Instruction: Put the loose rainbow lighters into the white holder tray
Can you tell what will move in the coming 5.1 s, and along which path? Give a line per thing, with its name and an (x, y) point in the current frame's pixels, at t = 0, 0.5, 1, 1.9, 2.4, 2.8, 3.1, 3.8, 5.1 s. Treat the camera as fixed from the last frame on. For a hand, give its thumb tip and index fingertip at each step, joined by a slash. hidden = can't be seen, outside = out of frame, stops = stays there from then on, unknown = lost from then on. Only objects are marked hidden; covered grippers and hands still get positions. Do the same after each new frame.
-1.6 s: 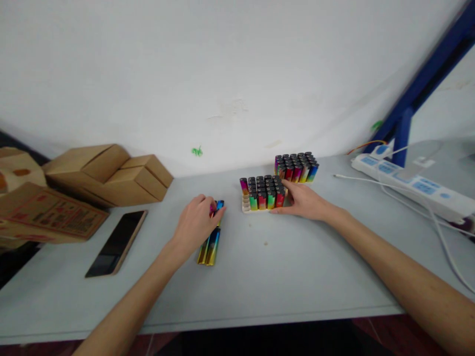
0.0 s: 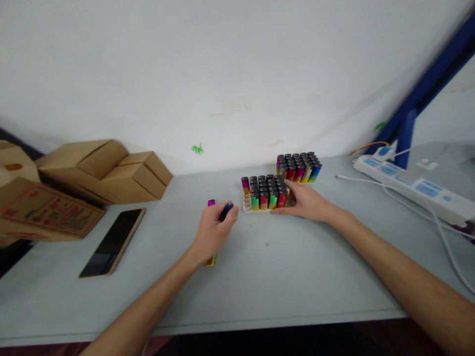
blue rainbow lighter: (225, 211) (235, 193) (243, 185) stops
magenta rainbow lighter: (212, 203) hidden hidden hidden (211, 211) (218, 198) (217, 190) (217, 210) (243, 192)
left hand: (237, 207)/(226, 223) (242, 198)/(240, 192) (247, 191)/(243, 183) (252, 192)/(243, 190) (213, 205)/(202, 213) (225, 194)/(215, 203) (228, 189)/(225, 188) (230, 204)/(218, 222) (246, 196)/(243, 190)

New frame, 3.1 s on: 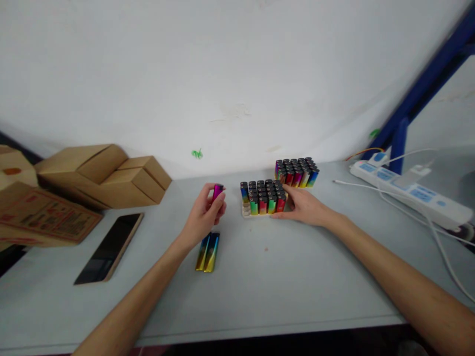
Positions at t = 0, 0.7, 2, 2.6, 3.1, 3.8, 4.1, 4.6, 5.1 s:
magenta rainbow lighter: (217, 195) (218, 215) (242, 197) stops
blue rainbow lighter: (212, 252) (212, 252) (212, 252) (212, 252) (219, 240) (219, 194) (216, 206) (217, 210) (226, 194)
left hand: (228, 194)/(225, 192) (230, 209)/(218, 226) (246, 200)/(242, 194) (240, 204)/(233, 204) (223, 242)/(215, 243) (229, 190)/(228, 199) (229, 199)/(218, 218) (227, 206)/(218, 221) (233, 196)/(230, 193)

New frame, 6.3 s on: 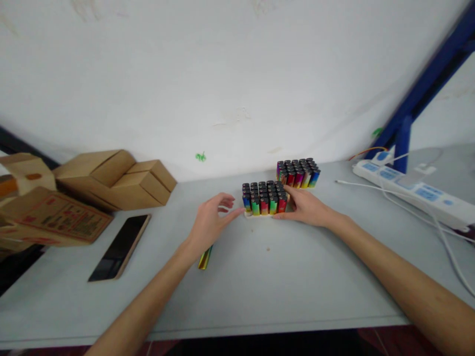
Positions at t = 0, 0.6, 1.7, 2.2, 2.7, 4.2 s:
blue rainbow lighter: (205, 258) (211, 232) (211, 219) (229, 200) (246, 205) (247, 213)
left hand: (244, 209)/(235, 204) (224, 220)/(211, 231) (225, 213)/(217, 230) (234, 201)/(233, 196) (245, 209)/(241, 201) (252, 222)/(241, 185)

